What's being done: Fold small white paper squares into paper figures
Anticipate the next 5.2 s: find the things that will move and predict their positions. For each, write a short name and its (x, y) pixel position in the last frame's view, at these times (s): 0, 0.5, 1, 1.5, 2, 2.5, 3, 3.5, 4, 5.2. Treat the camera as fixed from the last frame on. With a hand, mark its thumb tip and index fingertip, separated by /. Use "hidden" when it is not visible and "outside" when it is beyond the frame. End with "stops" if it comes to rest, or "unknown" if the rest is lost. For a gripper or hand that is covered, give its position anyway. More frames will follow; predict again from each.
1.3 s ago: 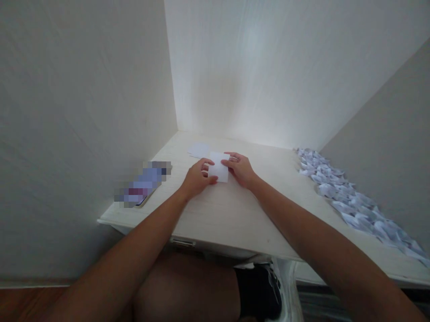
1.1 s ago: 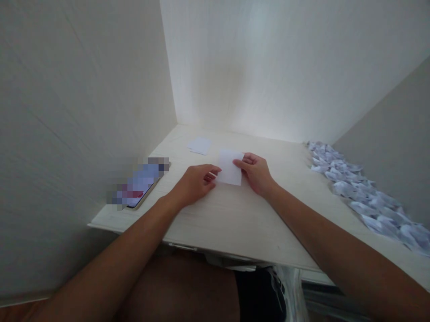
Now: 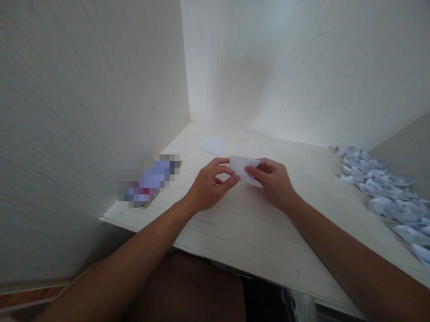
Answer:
white paper square being folded: (245, 170) (237, 166) (224, 163) (223, 167) (235, 167) (240, 166) (240, 168) (240, 170) stops
left hand: (239, 177)/(238, 177) (228, 160)/(226, 162) (216, 149)/(213, 152) (216, 152)/(212, 153) (229, 159)/(227, 160) (236, 166)/(230, 152) (235, 166)/(230, 155) (234, 165)/(229, 158) (235, 167)/(230, 160) (237, 168)/(230, 160)
right hand: (244, 168)/(251, 170) (242, 171)/(239, 163) (235, 184)/(236, 165) (234, 186)/(229, 171) (238, 175)/(237, 176) (240, 170)/(242, 173) (241, 167)/(248, 173) (243, 165)/(251, 169) (244, 166)/(248, 158) (245, 166)/(246, 162)

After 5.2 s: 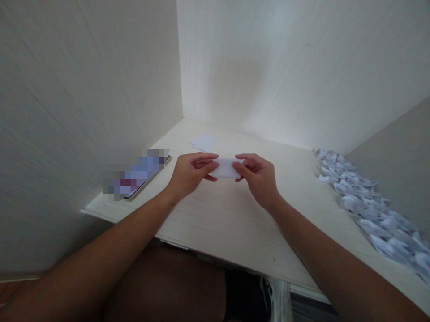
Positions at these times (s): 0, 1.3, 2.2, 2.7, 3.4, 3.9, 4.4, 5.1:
white paper square being folded: (226, 168) (228, 176) (227, 179) stops
left hand: (223, 163)/(219, 157) (224, 168)/(222, 162) stops
right hand: (232, 163)/(234, 158) (228, 168)/(228, 162) stops

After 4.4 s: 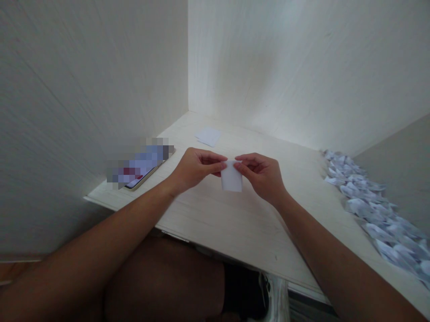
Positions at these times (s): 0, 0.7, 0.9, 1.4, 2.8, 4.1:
white paper square being folded: (231, 176) (231, 176) (231, 177) (232, 177) (232, 175) (236, 169)
right hand: (232, 165)/(234, 161) (232, 164)/(233, 159) (233, 165)/(234, 159) (232, 165)/(234, 159) (237, 161)/(239, 167) (241, 157)/(242, 163)

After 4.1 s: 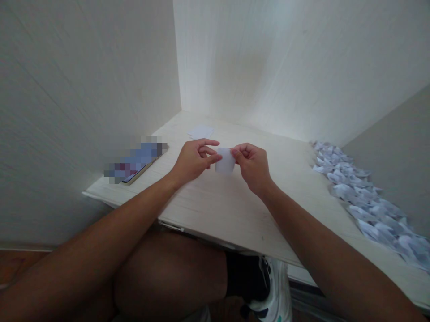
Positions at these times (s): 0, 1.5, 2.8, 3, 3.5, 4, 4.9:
white paper square being folded: (225, 160) (229, 160) (229, 148) (224, 149) (223, 146) (224, 145) (227, 153)
left hand: (224, 157)/(220, 145) (220, 163)/(221, 155) (217, 144)/(218, 151) (219, 147)/(216, 143) (220, 150)/(217, 144) (221, 152)/(219, 142) (219, 154)/(225, 152)
right hand: (229, 149)/(231, 154) (233, 147)/(237, 153) (238, 143)/(236, 148) (229, 152)/(225, 156) (228, 153)/(229, 144) (226, 153)/(229, 145) (231, 146)/(231, 150)

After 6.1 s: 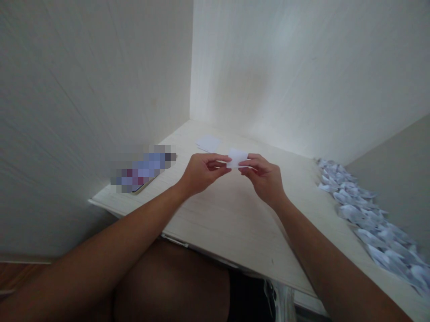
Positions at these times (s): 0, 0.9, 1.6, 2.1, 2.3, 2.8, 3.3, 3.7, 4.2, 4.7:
white paper square being folded: (236, 158) (238, 161) (237, 166) (237, 167) (237, 167) (236, 171) (234, 176) stops
left hand: (231, 170)/(231, 161) (236, 164)/(229, 164) (236, 163)/(232, 158) (236, 164)/(232, 160) (236, 165)/(232, 162) (236, 167)/(233, 164) (233, 172)/(234, 170) (234, 172)/(232, 168) (234, 173)/(233, 172) (232, 172)/(230, 174)
right hand: (239, 168)/(237, 165) (237, 166)/(240, 167) (236, 165)/(240, 169) (235, 166)/(241, 156) (235, 166)/(238, 159) (235, 167)/(236, 164) (234, 170)/(234, 175) (236, 171)/(236, 177) stops

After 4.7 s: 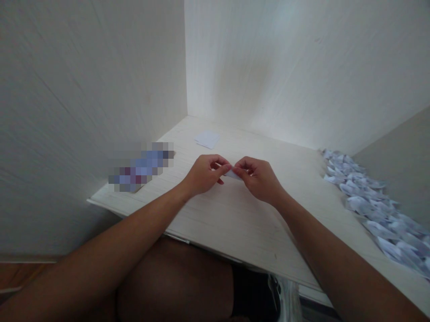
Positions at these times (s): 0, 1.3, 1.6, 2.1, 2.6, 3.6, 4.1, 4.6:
white paper square being folded: (232, 173) (236, 163) (237, 163) (237, 163) (239, 162) (238, 164) (238, 168) (239, 170)
left hand: (231, 166)/(230, 169) (241, 160)/(238, 163) (239, 159)/(235, 162) (239, 160)/(233, 164) (236, 160)/(232, 163) (236, 163)/(231, 165) (236, 165)/(230, 169) (239, 166)/(232, 168)
right hand: (234, 168)/(234, 173) (238, 157)/(238, 162) (239, 156)/(239, 162) (238, 157)/(240, 164) (241, 157)/(241, 162) (239, 159)/(239, 164) stops

